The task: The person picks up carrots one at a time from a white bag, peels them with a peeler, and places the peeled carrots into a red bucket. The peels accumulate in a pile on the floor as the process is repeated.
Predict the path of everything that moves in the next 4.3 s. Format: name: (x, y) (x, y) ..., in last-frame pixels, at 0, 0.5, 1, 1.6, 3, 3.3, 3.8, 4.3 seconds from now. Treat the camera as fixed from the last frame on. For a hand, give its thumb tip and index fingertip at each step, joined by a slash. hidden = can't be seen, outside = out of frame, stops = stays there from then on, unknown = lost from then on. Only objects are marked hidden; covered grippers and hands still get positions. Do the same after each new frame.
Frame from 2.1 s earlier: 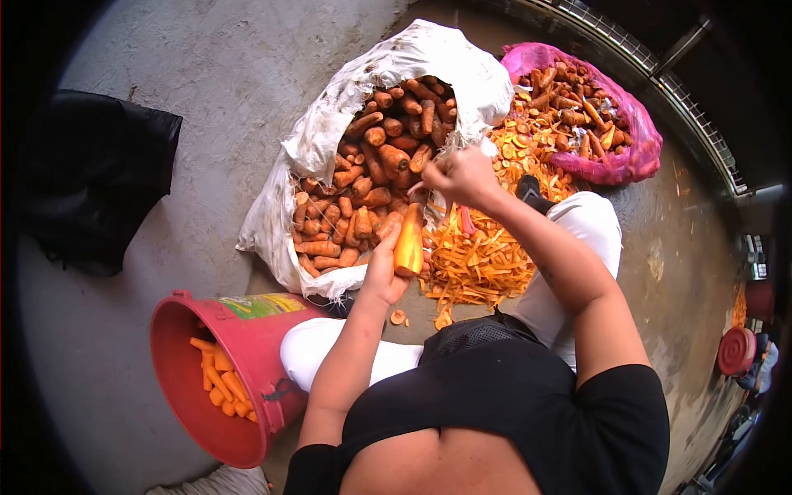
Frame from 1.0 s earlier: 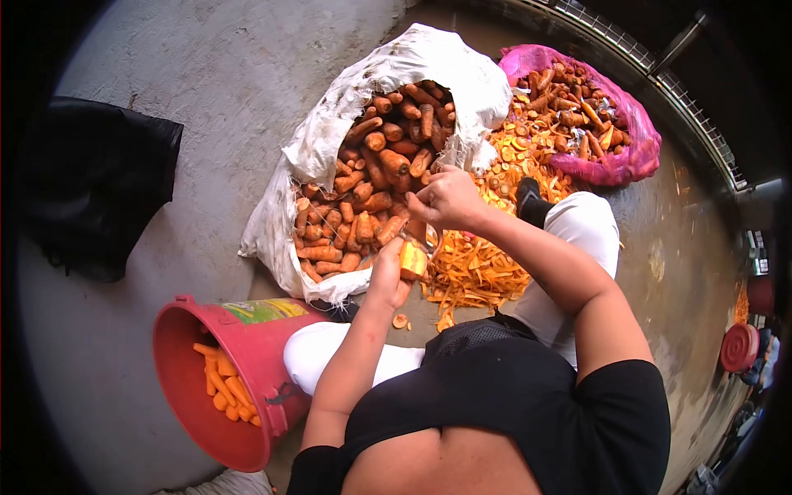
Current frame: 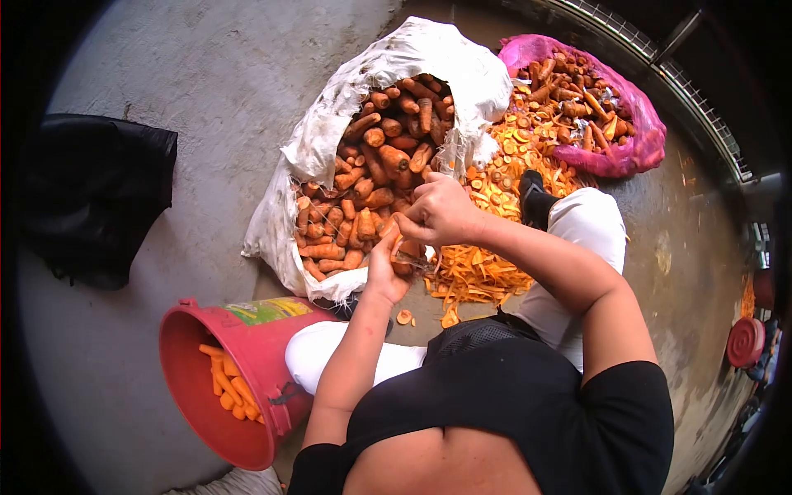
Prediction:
metal loop peeler: (412, 251) (439, 178) (403, 251) (437, 176) (402, 247) (402, 254) (431, 175) (405, 252)
left hand: (392, 230)/(409, 227) (401, 238)/(424, 240) (385, 228)/(401, 228) (393, 237)/(419, 237) (383, 229)/(402, 226) (385, 228)/(402, 224) (385, 231)/(416, 231) (389, 232)/(407, 226)
right hand: (401, 220)/(422, 227) (442, 146)/(461, 163) (393, 216)/(411, 221) (438, 147)/(456, 162) (391, 207)/(408, 215) (393, 215)/(413, 223) (435, 145)/(448, 163) (396, 217)/(413, 223)

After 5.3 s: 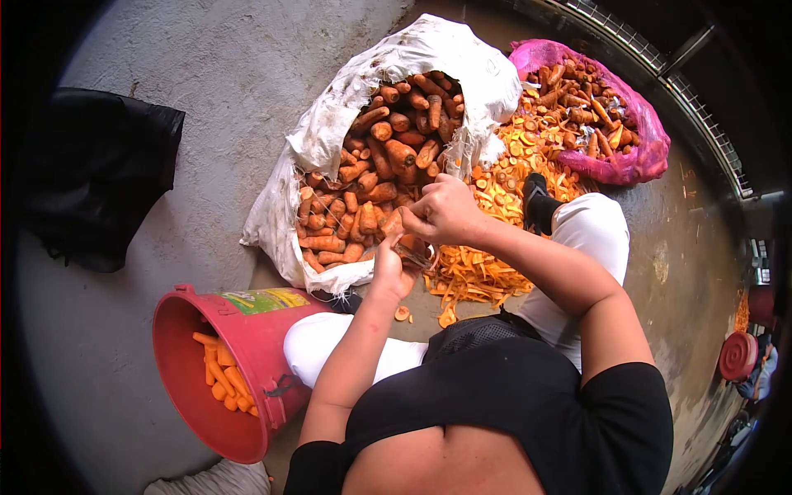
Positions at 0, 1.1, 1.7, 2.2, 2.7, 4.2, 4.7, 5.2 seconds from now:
thick peeled carrot: (413, 244) (411, 244) (406, 235) (415, 238) (406, 238) (389, 210) (371, 201) (378, 219)
metal loop peeler: (415, 247) (413, 248) (428, 213) (425, 210) (413, 241) (458, 199) (467, 201) (454, 199)
knife with pink handle: hidden hidden hidden hidden hidden hidden (472, 195) (450, 186)
left hand: (396, 229)/(413, 224) (397, 224)/(417, 226) (389, 216)/(416, 215) (402, 222)/(426, 226) (390, 216)/(410, 219) (384, 200)/(390, 200) (357, 194)/(369, 196) (387, 220)/(365, 220)
right hand: (408, 213)/(426, 223) (405, 212)/(420, 220) (417, 180)/(428, 192) (420, 180)/(436, 197) (403, 203)/(422, 212) (459, 208)/(471, 195) (472, 210)/(481, 203) (451, 199)/(450, 206)

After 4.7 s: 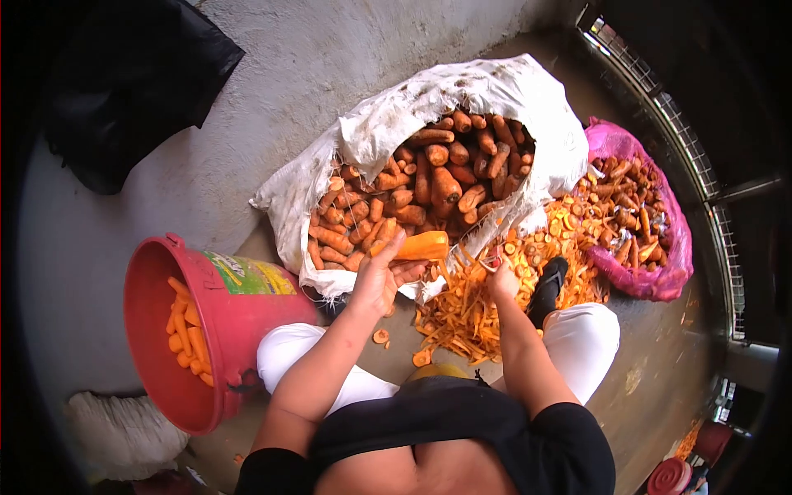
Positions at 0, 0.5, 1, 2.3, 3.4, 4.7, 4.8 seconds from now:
thick peeled carrot: (411, 246) (412, 271) (425, 320) (424, 293) (424, 301) (427, 307) (428, 308)
metal loop peeler: (490, 261) (486, 266) (466, 308) (478, 337) stops
knife with pink handle: (497, 256) (487, 252) (443, 278) (461, 319) (460, 317) (462, 330) (463, 334)
left hand: (400, 234)/(410, 237) (421, 276)/(398, 266) (433, 341)/(417, 307) (410, 303)/(407, 287) (406, 310)/(407, 298) (420, 323)/(418, 302) (426, 324)/(425, 302)
right hand: (491, 272)/(502, 269) (483, 266)/(478, 270) (451, 303)/(445, 299) (470, 339)/(462, 334) (465, 340)/(466, 342) (467, 342)/(473, 340) (468, 347)/(472, 343)

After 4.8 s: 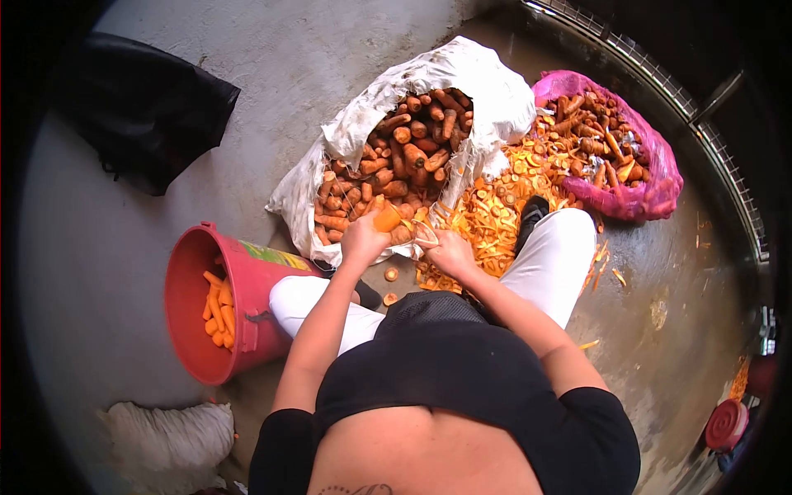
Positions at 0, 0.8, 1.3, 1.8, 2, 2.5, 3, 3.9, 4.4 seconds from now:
thick peeled carrot: (385, 220) (387, 211) (382, 207) (389, 212) (388, 212) (378, 208) (384, 215) (386, 230) (353, 208)
metal loop peeler: (424, 235) (454, 222) (450, 217) (442, 221) (433, 233) (445, 216) (423, 237) (422, 244) (459, 214)
knife with pink handle: (413, 231) (446, 221) (434, 202) (425, 204) (416, 214) (426, 202) (403, 219) (409, 233) (451, 199)
left hand: (385, 231)/(384, 218) (403, 231)/(393, 211) (395, 216)/(376, 200) (405, 225)/(400, 227) (404, 227)/(400, 229) (380, 218)/(372, 205) (392, 220)/(381, 211) (388, 235)/(380, 229) (373, 221)/(366, 215)
right hand: (416, 238)/(428, 244) (457, 229)/(475, 236) (442, 214)/(447, 229) (434, 221)/(435, 218) (428, 229)/(436, 224) (434, 217)/(435, 223) (418, 235)/(420, 233) (415, 246)/(428, 248) (455, 213)/(454, 222)

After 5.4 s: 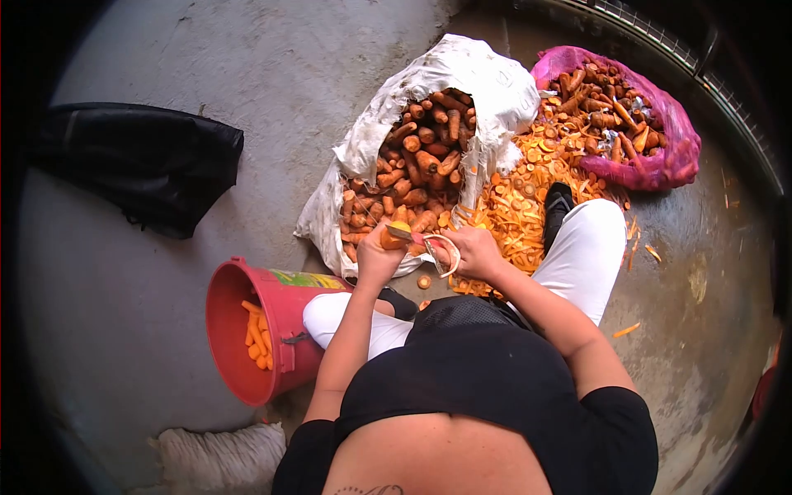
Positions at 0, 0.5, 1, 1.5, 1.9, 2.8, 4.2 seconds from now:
thick peeled carrot: (394, 236) (393, 239) (347, 252) (252, 289) (202, 353) hidden hidden
metal loop peeler: (442, 254) (438, 253) (483, 200) (456, 238) (454, 246) (460, 198) (441, 81)
knife with pink handle: (415, 238) (418, 241) (473, 180) (453, 232) (447, 240) (450, 187) (434, 68)
left hand: (405, 242)/(401, 234) (403, 248)/(399, 238) (357, 245)/(356, 232) (264, 285)/(247, 276) (206, 344)/(202, 353) (332, 211)/(329, 205) (373, 196)/(368, 195)
right hand: (432, 252)/(447, 247) (431, 249)/(446, 247) (473, 196)/(478, 190) (461, 242)/(477, 242) (452, 248)/(474, 244) (449, 200)/(457, 198) (430, 86)/(432, 85)

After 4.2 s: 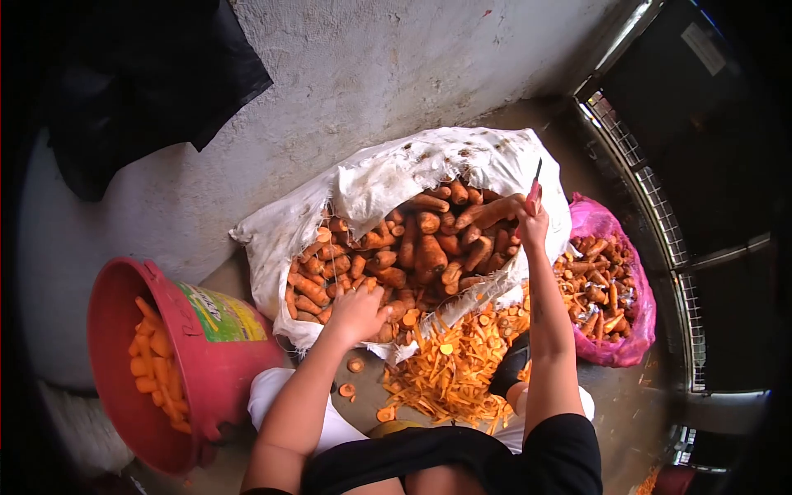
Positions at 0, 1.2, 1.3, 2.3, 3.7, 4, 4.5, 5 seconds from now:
metal loop peeler: (530, 207) (466, 383) (463, 384) (467, 359) (451, 407) (457, 396) (449, 388) (462, 376)
knife with pink handle: (535, 188) (456, 362) (454, 363) (464, 345) (438, 376) (443, 367) (435, 359) (458, 373)
large unpeeled carrot: (493, 212) (410, 348) (408, 346) (392, 357) (397, 350) (399, 353) (392, 352) (359, 348)
left hand: (393, 308)/(379, 292) (406, 368)/(403, 334) (404, 367)/(401, 333) (405, 379)/(398, 340) (400, 358)/(387, 340) (401, 363)/(386, 345) (393, 363)/(378, 342) (376, 368)/(362, 342)
right hand: (516, 201)/(516, 201) (456, 379)/(455, 379) (455, 379)/(452, 381) (462, 364)/(461, 370) (439, 400)/(441, 384) (447, 393)/(449, 386) (438, 388)/(441, 372) (455, 377)/(464, 384)

